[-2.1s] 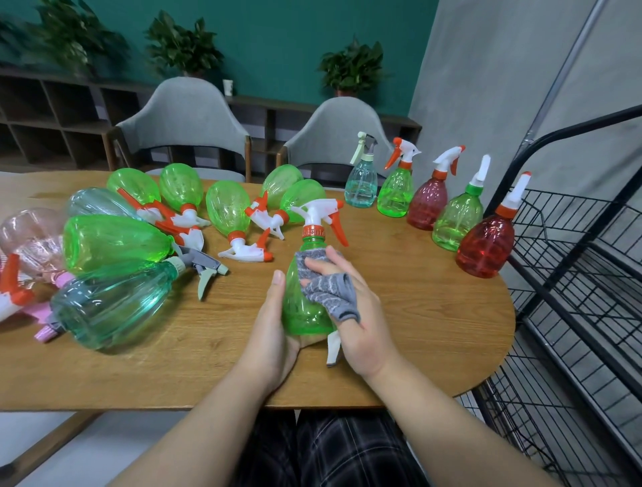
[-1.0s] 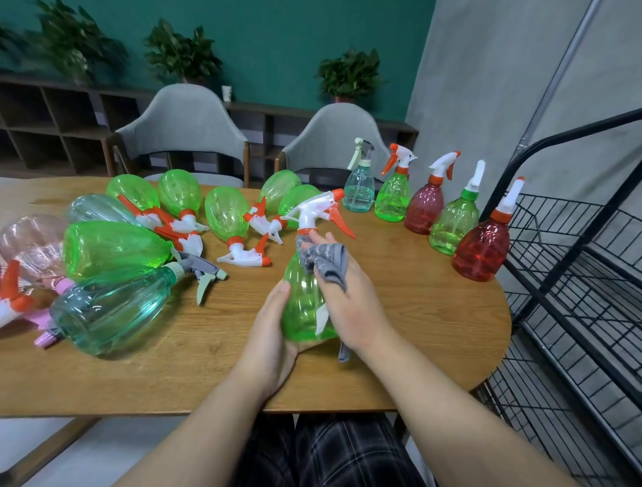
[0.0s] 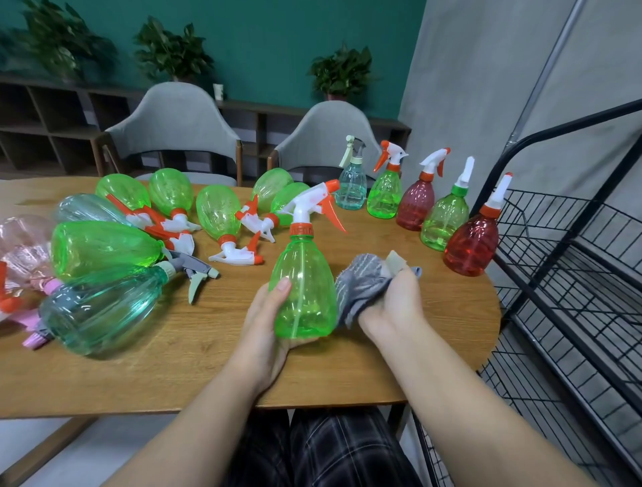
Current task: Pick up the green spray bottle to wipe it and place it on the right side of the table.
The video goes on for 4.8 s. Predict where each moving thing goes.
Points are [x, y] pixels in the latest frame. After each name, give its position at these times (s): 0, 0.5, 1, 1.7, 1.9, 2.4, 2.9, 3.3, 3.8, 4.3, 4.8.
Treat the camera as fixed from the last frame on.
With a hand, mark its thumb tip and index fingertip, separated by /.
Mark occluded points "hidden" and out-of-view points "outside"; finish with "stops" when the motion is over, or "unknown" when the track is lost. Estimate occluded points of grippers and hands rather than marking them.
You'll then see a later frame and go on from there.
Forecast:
green spray bottle with white and orange trigger: [303, 284] [302, 291] [299, 280] [308, 280] [298, 290] [298, 292] [298, 281] [311, 280] [294, 290] [292, 277] [301, 281]
gray striped cloth: [363, 283] [329, 265] [327, 305] [356, 247] [319, 258] [318, 291] [368, 301] [343, 233] [310, 282] [350, 309] [317, 233]
left hand: [289, 280]/[301, 275] [287, 284]/[308, 269] [277, 271]/[310, 273] [283, 278]/[302, 271] [281, 280]/[307, 271] [277, 274]/[309, 269] [300, 274]/[298, 281] [287, 279]/[313, 272] [266, 272]/[305, 267] [289, 280]/[302, 274] [281, 277]/[301, 267]
right hand: [379, 250]/[360, 254] [315, 271]/[309, 232] [326, 315]/[302, 303] [356, 223]/[344, 231] [310, 266]/[294, 237] [311, 303]/[288, 275] [381, 266]/[362, 276] [329, 232]/[316, 236] [307, 296]/[283, 266] [352, 282]/[336, 297] [303, 237]/[293, 224]

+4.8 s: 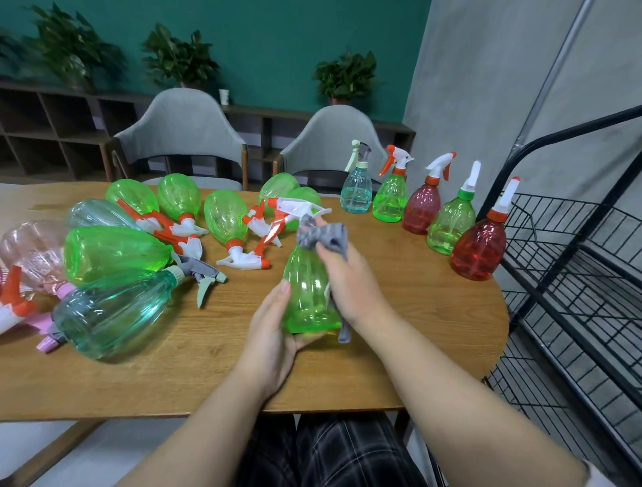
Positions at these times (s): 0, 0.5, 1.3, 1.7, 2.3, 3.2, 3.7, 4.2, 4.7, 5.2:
green spray bottle with white and orange trigger: [309, 286] [298, 283] [315, 287] [306, 296] [299, 279] [302, 293] [292, 275] [298, 282] [314, 298] [308, 293]
gray striped cloth: [325, 238] [320, 298] [362, 248] [326, 272] [331, 338] [316, 261] [315, 326] [357, 335] [377, 295] [347, 350]
left hand: [289, 282]/[308, 272] [274, 271]/[310, 271] [294, 285]/[308, 275] [284, 282]/[313, 275] [310, 289]/[303, 277] [284, 284]/[312, 275] [276, 272]/[310, 283] [305, 286]/[300, 276] [335, 316]/[309, 273] [333, 313]/[298, 273]
right hand: [311, 242]/[301, 229] [311, 310]/[292, 285] [359, 225]/[352, 239] [316, 280]/[315, 237] [329, 349]/[305, 326] [310, 270]/[299, 236] [304, 353]/[284, 328] [389, 305]/[359, 292] [388, 281]/[360, 273] [361, 289]/[324, 295]

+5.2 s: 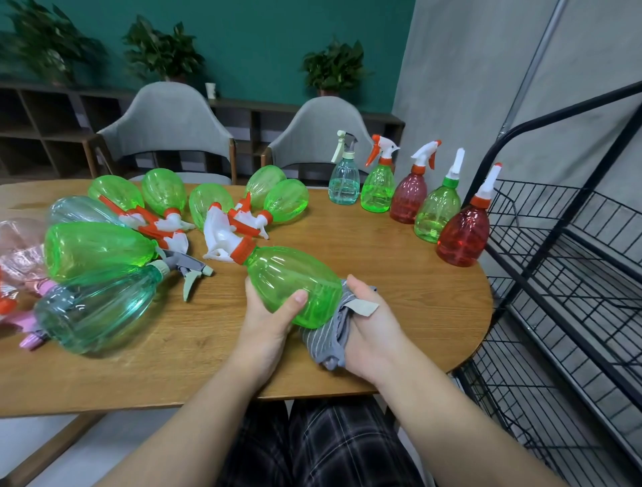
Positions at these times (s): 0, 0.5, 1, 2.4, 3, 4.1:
green spray bottle with white and orange trigger: [291, 282] [292, 283] [307, 289] [315, 309] [318, 308] [311, 297]
gray striped cloth: [331, 336] [355, 333] [331, 244] [294, 218] [329, 232] [351, 262]
left hand: [315, 300]/[283, 263] [305, 296]/[283, 258] [299, 294]/[309, 275] [315, 300]/[310, 267] [312, 306]/[314, 267] [300, 296]/[302, 259]
right hand: [345, 276]/[307, 283] [367, 274]/[343, 300] [315, 247]/[301, 269] [285, 222]/[280, 213] [313, 200]/[339, 222] [338, 238]/[348, 262]

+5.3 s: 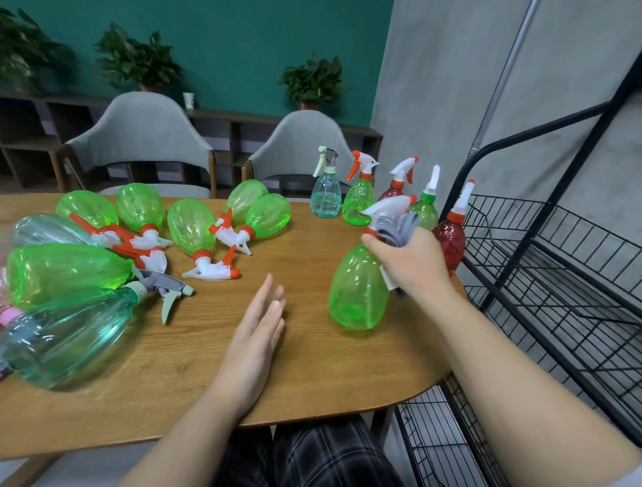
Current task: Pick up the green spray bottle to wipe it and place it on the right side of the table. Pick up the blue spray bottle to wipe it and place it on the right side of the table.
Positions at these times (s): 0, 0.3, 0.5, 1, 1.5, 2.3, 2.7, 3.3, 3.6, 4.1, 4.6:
green spray bottle with white and orange trigger: [361, 282] [419, 279] [436, 276] [453, 273] stops
gray striped cloth: [396, 229] [451, 239] [468, 240] [479, 241] [397, 271] [235, 317] [237, 325] [229, 330] [234, 319] [296, 292] [308, 276]
blue-green spray bottle with gray trigger: [70, 333] [70, 333] [70, 333] [70, 333] [70, 333] [70, 333] [56, 341] [94, 336] [140, 323] [229, 301] [257, 302]
left hand: [285, 301]/[273, 273] [277, 297]/[268, 269] [279, 297]/[269, 270] [283, 298]/[276, 275] [288, 307]/[284, 293] [132, 346]/[56, 293] [85, 378]/[35, 310] [141, 360]/[71, 312] [192, 342]/[116, 311] [200, 297]/[196, 309] [257, 300]/[264, 289]
right hand: [361, 235]/[375, 249] [425, 240]/[437, 258] [443, 240]/[456, 256] [465, 248]/[487, 245] [389, 259]/[404, 257] [243, 297]/[231, 296] [231, 305]/[226, 307] [229, 326]/[231, 322] [228, 304]/[217, 307] [280, 279]/[262, 286] [286, 283]/[279, 280]

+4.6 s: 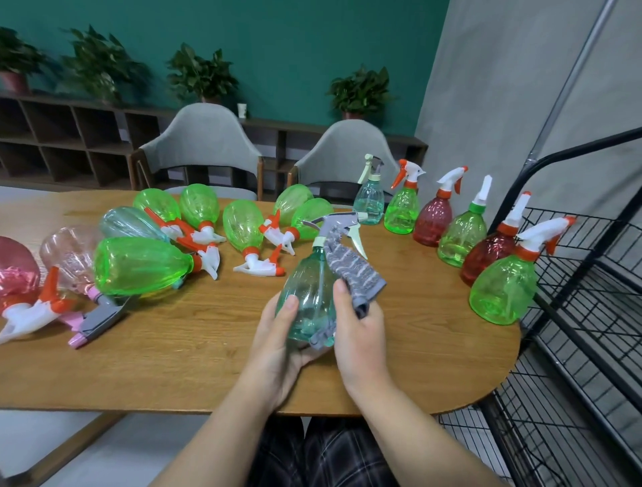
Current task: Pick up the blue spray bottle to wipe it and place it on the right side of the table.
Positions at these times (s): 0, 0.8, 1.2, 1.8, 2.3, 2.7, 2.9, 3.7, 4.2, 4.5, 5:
gray striped cloth: [354, 276] [300, 311] [323, 350] [349, 255] [315, 300] [323, 331] [372, 333] [319, 287] [313, 313] [366, 311] [323, 266]
blue-green spray bottle with gray trigger: [310, 294] [300, 283] [297, 291] [309, 293] [304, 302] [297, 289] [302, 298] [301, 309] [293, 294] [302, 303] [304, 305]
left hand: [306, 294]/[309, 287] [237, 297]/[295, 287] [277, 284]/[290, 289] [282, 294]/[302, 286] [268, 292]/[310, 283] [288, 286]/[302, 289] [298, 301]/[302, 288] [283, 296]/[321, 293] [263, 289]/[315, 288] [290, 297]/[316, 294] [291, 295]/[312, 287]
right hand: [332, 282]/[326, 278] [292, 334]/[266, 309] [313, 344]/[306, 358] [326, 255]/[314, 271] [314, 328]/[286, 298] [324, 337]/[302, 335] [379, 307]/[362, 307] [319, 310]/[302, 264] [324, 329]/[297, 319] [384, 289]/[364, 284] [315, 271]/[305, 239]

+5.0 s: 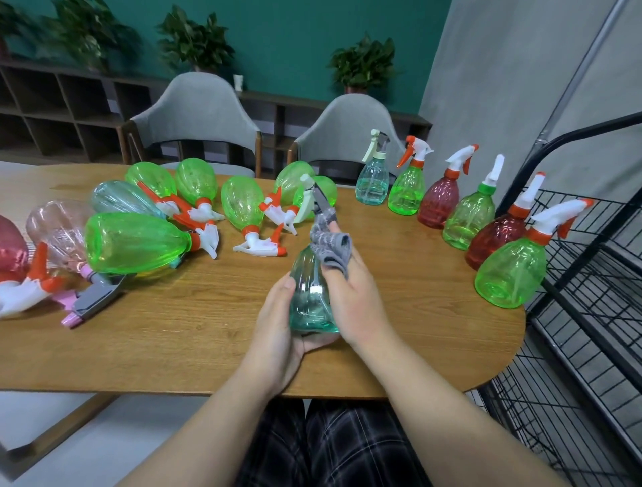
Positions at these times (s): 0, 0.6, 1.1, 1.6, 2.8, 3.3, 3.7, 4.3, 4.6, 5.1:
gray striped cloth: [331, 246] [321, 303] [371, 235] [326, 275] [320, 267] [343, 310] [349, 234] [314, 289] [348, 308] [334, 234]
blue-green spray bottle with gray trigger: [312, 287] [302, 268] [322, 284] [312, 297] [311, 296] [301, 281] [317, 287] [297, 281] [297, 281] [312, 285]
left hand: [295, 276]/[316, 268] [280, 266]/[317, 273] [310, 279]/[326, 280] [296, 282]/[321, 275] [277, 275]/[323, 276] [289, 274]/[328, 281] [293, 278]/[320, 276] [274, 273]/[315, 270] [297, 267]/[312, 276] [287, 278]/[311, 272]
right hand: [322, 251]/[312, 217] [327, 313]/[298, 306] [358, 229]/[347, 235] [325, 295]/[305, 260] [317, 282]/[297, 259] [358, 278]/[335, 298] [332, 238]/[316, 233] [317, 315]/[287, 292] [366, 285]/[338, 296] [321, 238]/[308, 233]

